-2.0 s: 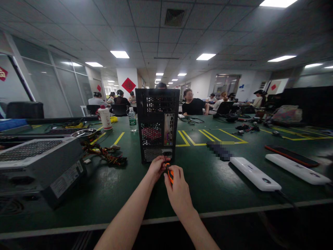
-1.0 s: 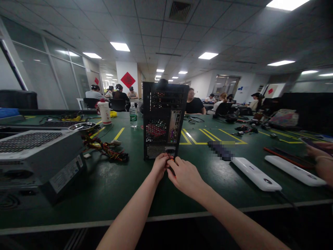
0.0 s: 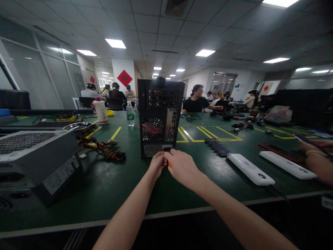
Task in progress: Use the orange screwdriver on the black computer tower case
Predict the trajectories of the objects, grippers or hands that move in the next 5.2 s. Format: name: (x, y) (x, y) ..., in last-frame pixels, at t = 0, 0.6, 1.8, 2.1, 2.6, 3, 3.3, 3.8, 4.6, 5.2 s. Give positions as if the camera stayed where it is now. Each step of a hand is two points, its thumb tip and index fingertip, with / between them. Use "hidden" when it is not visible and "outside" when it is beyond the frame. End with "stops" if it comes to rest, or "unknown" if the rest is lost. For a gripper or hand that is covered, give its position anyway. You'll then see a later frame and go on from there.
right hand: (168, 162)/(167, 158) (170, 167)/(169, 165) (170, 164)/(169, 163) (169, 169)/(168, 168) (168, 169)/(167, 169) (168, 171)/(167, 168) (170, 166)/(170, 161) (172, 165)/(171, 160) (170, 167)/(169, 164) (171, 167)/(170, 162)

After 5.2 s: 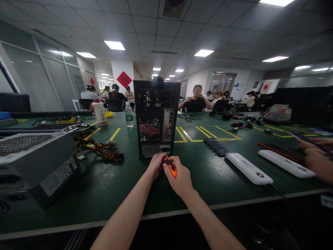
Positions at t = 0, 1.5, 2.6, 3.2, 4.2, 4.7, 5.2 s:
left hand: (167, 153)/(167, 157) (166, 154)/(168, 160) (163, 149)/(164, 154) stops

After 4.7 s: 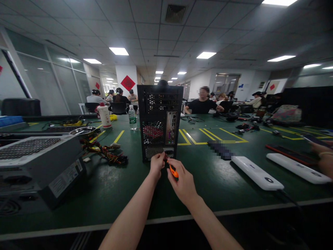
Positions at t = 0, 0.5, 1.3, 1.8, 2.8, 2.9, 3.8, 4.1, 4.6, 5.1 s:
right hand: (171, 171)/(168, 162) (172, 171)/(171, 161) (171, 172)/(169, 166) (171, 172)/(169, 165) (170, 175)/(166, 164) (168, 175)/(163, 165) (166, 177)/(162, 169) (171, 172)/(167, 168) stops

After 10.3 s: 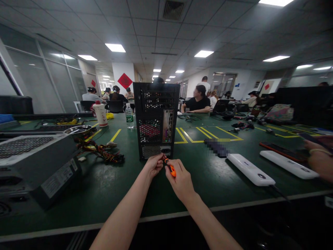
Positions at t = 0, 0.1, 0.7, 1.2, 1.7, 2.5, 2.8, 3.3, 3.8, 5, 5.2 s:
right hand: (169, 169)/(167, 165) (169, 169)/(167, 165) (169, 168)/(167, 164) (171, 169)/(168, 164) (169, 170)/(166, 168) (169, 172)/(167, 170) (167, 170)/(167, 164) (166, 170)/(167, 166) (164, 173)/(165, 172) stops

